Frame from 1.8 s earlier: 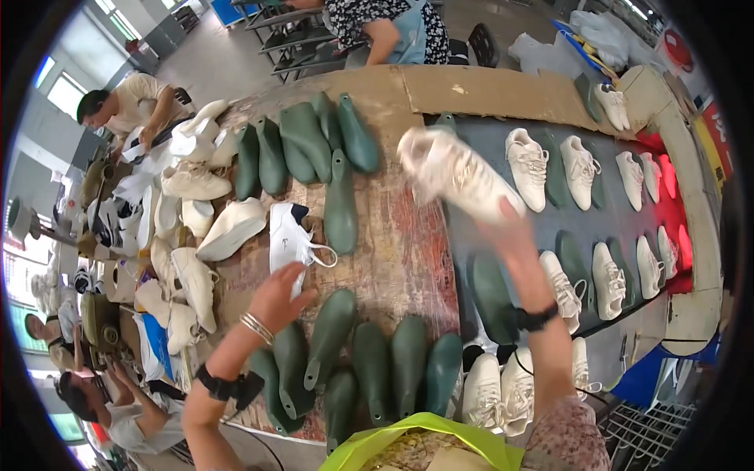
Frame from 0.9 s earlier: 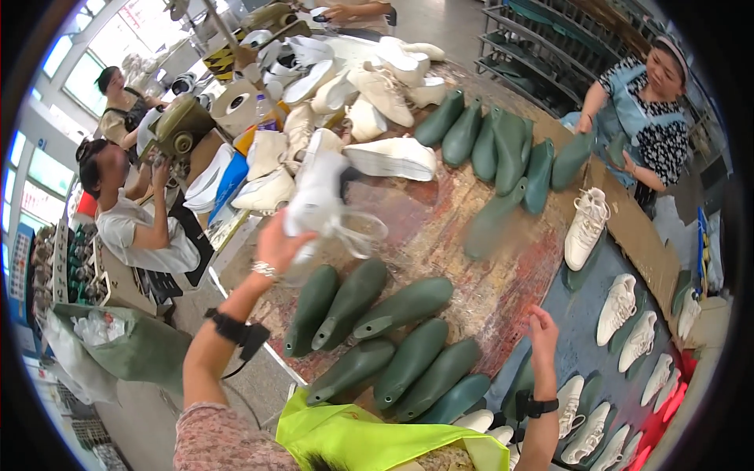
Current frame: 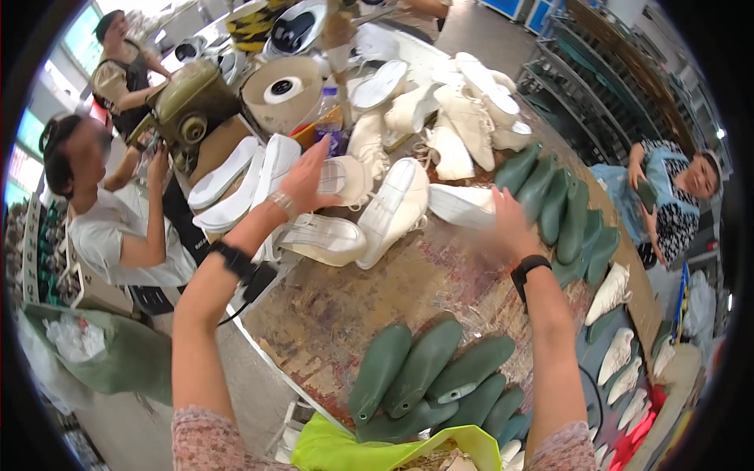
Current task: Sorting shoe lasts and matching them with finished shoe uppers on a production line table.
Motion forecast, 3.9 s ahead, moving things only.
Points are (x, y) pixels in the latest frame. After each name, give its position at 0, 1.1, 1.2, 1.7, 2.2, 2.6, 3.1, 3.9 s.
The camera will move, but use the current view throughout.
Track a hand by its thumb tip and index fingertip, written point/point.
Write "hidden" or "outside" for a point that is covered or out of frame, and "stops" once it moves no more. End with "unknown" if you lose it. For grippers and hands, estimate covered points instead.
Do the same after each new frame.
cream lace-up shoe upper: (462, 206) (501, 387) (506, 391) (514, 384) stops
cream lace-up shoe upper: (338, 180) (421, 417) (425, 417) (425, 417) (425, 417) hidden hidden hidden
cream lace-up shoe upper: (392, 210) (392, 210) (392, 210) (392, 210) (433, 227) (415, 285) stops
cream lace-up shoe upper: (366, 141) (366, 141) (366, 141) (376, 144) (396, 161) (384, 166) (429, 195) (446, 281)
cream lace-up shoe upper: (468, 124) (468, 124) (468, 124) (467, 110) (476, 153) (483, 169) (484, 176) (510, 337)
cream lace-up shoe upper: (449, 151) (449, 151) (449, 151) (449, 151) (449, 151) (449, 151) (503, 186) (520, 262)
left hand: (342, 207)/(337, 149) (451, 410)/(461, 384) (454, 370)/(465, 337) (382, 182)/(354, 147) (427, 214)/(426, 185) (393, 165)/(364, 165) (436, 216)/(428, 205) (449, 284)/(428, 275)
right hand: (492, 231)/(499, 188) (501, 418)/(507, 407) (513, 413)/(517, 402) (446, 157)/(484, 128) (466, 207)/(477, 186) (476, 186)/(501, 186) (485, 224)/(502, 209) (519, 153)/(530, 136)

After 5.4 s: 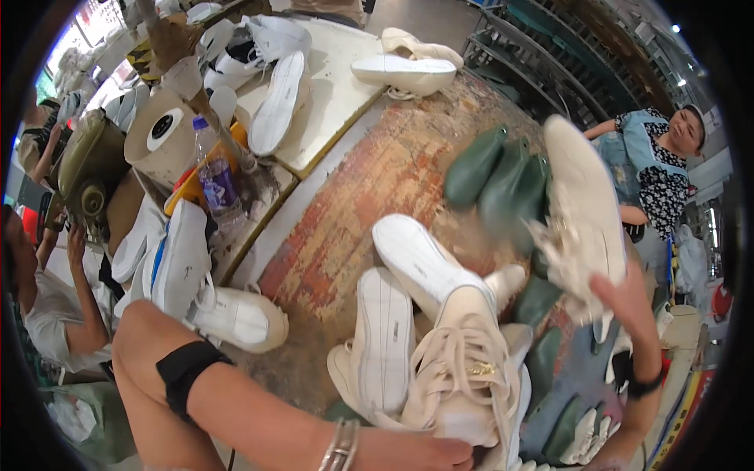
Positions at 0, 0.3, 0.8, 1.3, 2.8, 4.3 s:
cream lace-up shoe upper: (462, 365) (517, 380) (461, 378) (461, 378) (461, 378) hidden
cream lace-up shoe upper: (583, 218) (561, 327) (537, 349) stops
cream lace-up shoe upper: (278, 102) (278, 102) (278, 102) (284, 100) (547, 164) (533, 258)
cream lace-up shoe upper: (403, 74) (403, 74) (403, 74) (392, 82) (362, 189) (362, 189)
cream lace-up shoe upper: (422, 48) (422, 48) (422, 48) (422, 48) (574, 239) (469, 354)
left hand: outside outside/(522, 459) (311, 106)/(268, 82) (300, 120)/(287, 91) (518, 195)/(506, 173) outside/(410, 462)
right hand: (587, 274)/(587, 244) (580, 368)/(596, 335) (477, 115)/(477, 98) (420, 104)/(418, 77) (592, 294)/(590, 287) outside

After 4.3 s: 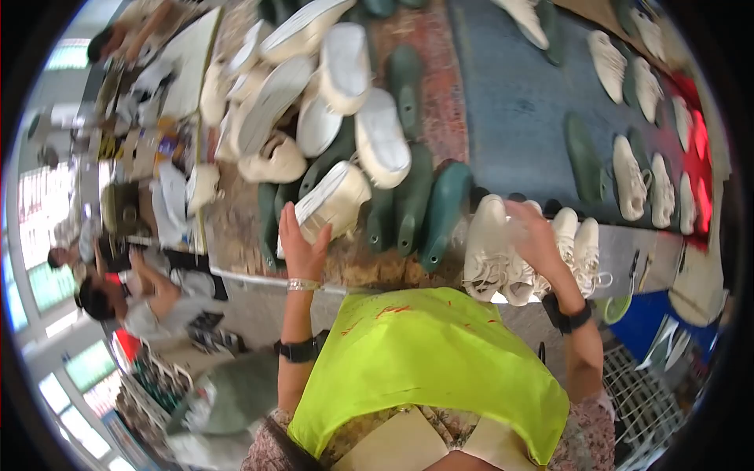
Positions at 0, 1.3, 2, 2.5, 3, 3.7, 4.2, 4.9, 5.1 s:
cream lace-up shoe upper: (522, 18) (522, 18) (522, 18) (522, 18) (522, 18) (552, 42) (564, 32) stops
cream lace-up shoe upper: (328, 206) (321, 107) stops
cream lace-up shoe upper: (533, 241) (556, 262) (466, 180) (462, 131) (519, 92) (460, 39) (479, 34) stops
green plastic shoe last: hidden outside outside outside outside outside outside (518, 6) (521, 53)
left hand: (326, 228)/(291, 205) (334, 208)/(321, 187) (360, 203)/(359, 186) (474, 148)/(458, 126) (507, 123)/(483, 78) (474, 56)/(444, 38) (474, 53)/(456, 27) (389, 142)/(383, 124) (402, 147)/(396, 126)
right hand: (505, 235)/(506, 205) (548, 266)/(567, 239) (521, 206)/(494, 197) (511, 166)/(507, 158) (528, 72)/(516, 61) (537, 52)/(556, 32) (488, 7)/outside (513, 4)/outside (513, 43)/(522, 38)

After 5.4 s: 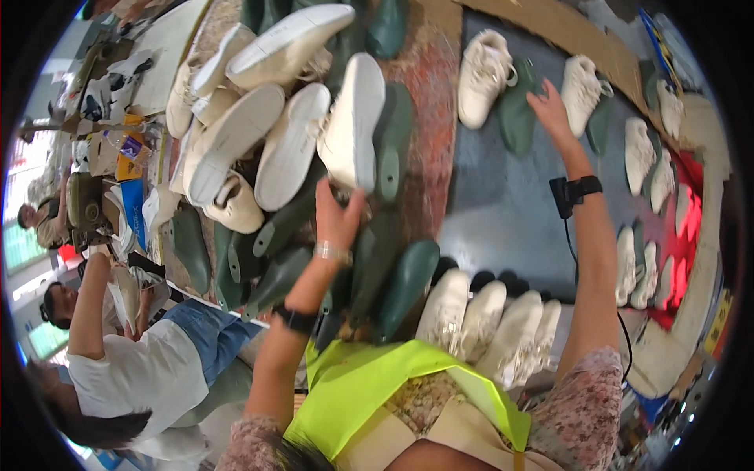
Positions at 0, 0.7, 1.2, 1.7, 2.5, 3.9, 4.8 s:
cream lace-up shoe upper: (352, 121) (266, 234) (290, 262) (267, 285) (303, 313) (382, 119) (374, 108)
cream lace-up shoe upper: (232, 144) (232, 144) (232, 144) (232, 144) (232, 144) (226, 146) (440, 110)
green plastic shoe last: (392, 139) (408, 130) (489, 205) (513, 221) stops
cream lace-up shoe upper: (443, 310) (443, 310) (443, 310) (445, 305) (478, 206) (511, 218) (511, 218)
left hand: (360, 192)/(330, 175) (276, 296)/(227, 277) (300, 306)/(257, 291) (278, 323)/(238, 317) (319, 352)/(278, 354) (227, 191)/(188, 159) (275, 86)/(253, 39)
right hand: (532, 99)/(544, 86) (390, 176)/(424, 156) (491, 234)/(508, 216) (448, 350)/(453, 324) (468, 235)/(477, 222) (394, 155)/(404, 134) (459, 126)/(458, 121)

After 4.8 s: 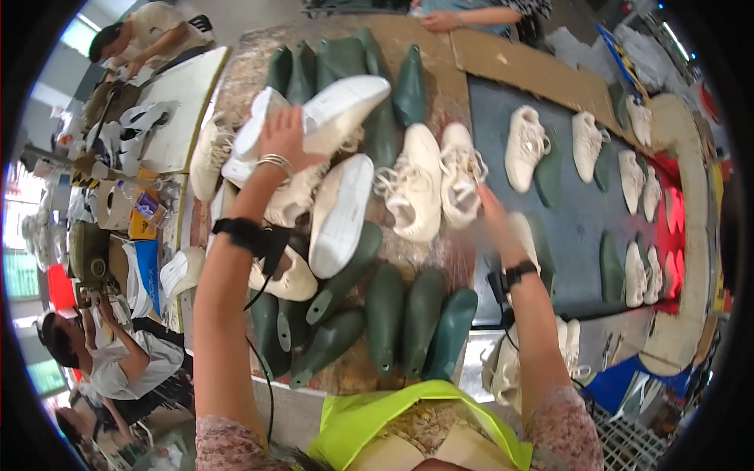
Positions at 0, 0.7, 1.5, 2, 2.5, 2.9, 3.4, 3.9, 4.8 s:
cream lace-up shoe upper: (341, 215) (341, 215) (382, 212) (385, 175) (349, 185) (351, 190) (351, 190) (340, 181) (456, 103)
cream lace-up shoe upper: (286, 274) (286, 274) (286, 274) (286, 274) (286, 274) (286, 274) (286, 274) (282, 299) (354, 274)
cream lace-up shoe upper: (297, 194) (297, 194) (297, 194) (313, 171) (300, 158) (468, 319) (485, 358) stops
cream lace-up shoe upper: (339, 111) (445, 166) (458, 170) stops
left hand: (321, 153)/(299, 103) (388, 220)/(395, 220) (346, 250)/(337, 216) (308, 207)/(302, 170) (284, 180)/(278, 159) (426, 376)/(434, 341) (320, 315)/(309, 287) (300, 327)/(280, 297) (365, 337)/(349, 300)
right hand: (482, 187)/(477, 182) (460, 201)/(470, 166) (482, 221)/(468, 205) (402, 192)/(408, 163) (365, 233)/(376, 196) (452, 364)/(469, 340) (488, 385)/(498, 370) (346, 220)/(363, 173) (470, 115)/(464, 106)

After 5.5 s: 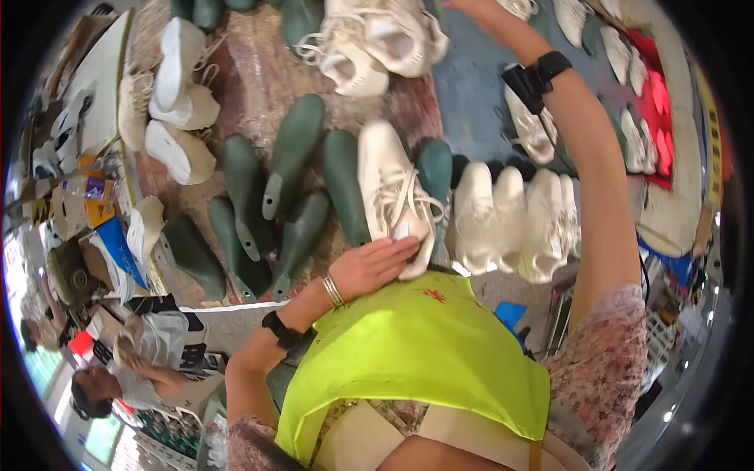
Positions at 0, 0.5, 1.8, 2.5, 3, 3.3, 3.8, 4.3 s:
cream lace-up shoe upper: (395, 194) (474, 205) (471, 218) (471, 218) (471, 218) (471, 218) (471, 218) hidden
cream lace-up shoe upper: (179, 152) (179, 152) (178, 150) (195, 143) (218, 123) (214, 113) (215, 126) (452, 207)
cream lace-up shoe upper: (185, 106) (185, 106) (185, 106) (195, 83) (388, 165) (385, 62) (304, 9) (304, 9)
cream lace-up shoe upper: (177, 62) (177, 62) (268, 8) (274, 46) stops
left hand: (397, 268)/(412, 254) (463, 250)/(479, 238) (169, 141)/(148, 142) (195, 145)/(210, 142) (194, 147)/(190, 139) (194, 138)/(184, 132) (220, 173)/(185, 153) (457, 297)/(477, 270)
right hand: outside (530, 122)/(514, 112) outside (208, 86)/(210, 67) (461, 180)/(420, 168) (464, 95)/(417, 80) (366, 50)/(351, 52) (481, 240)/(473, 216)

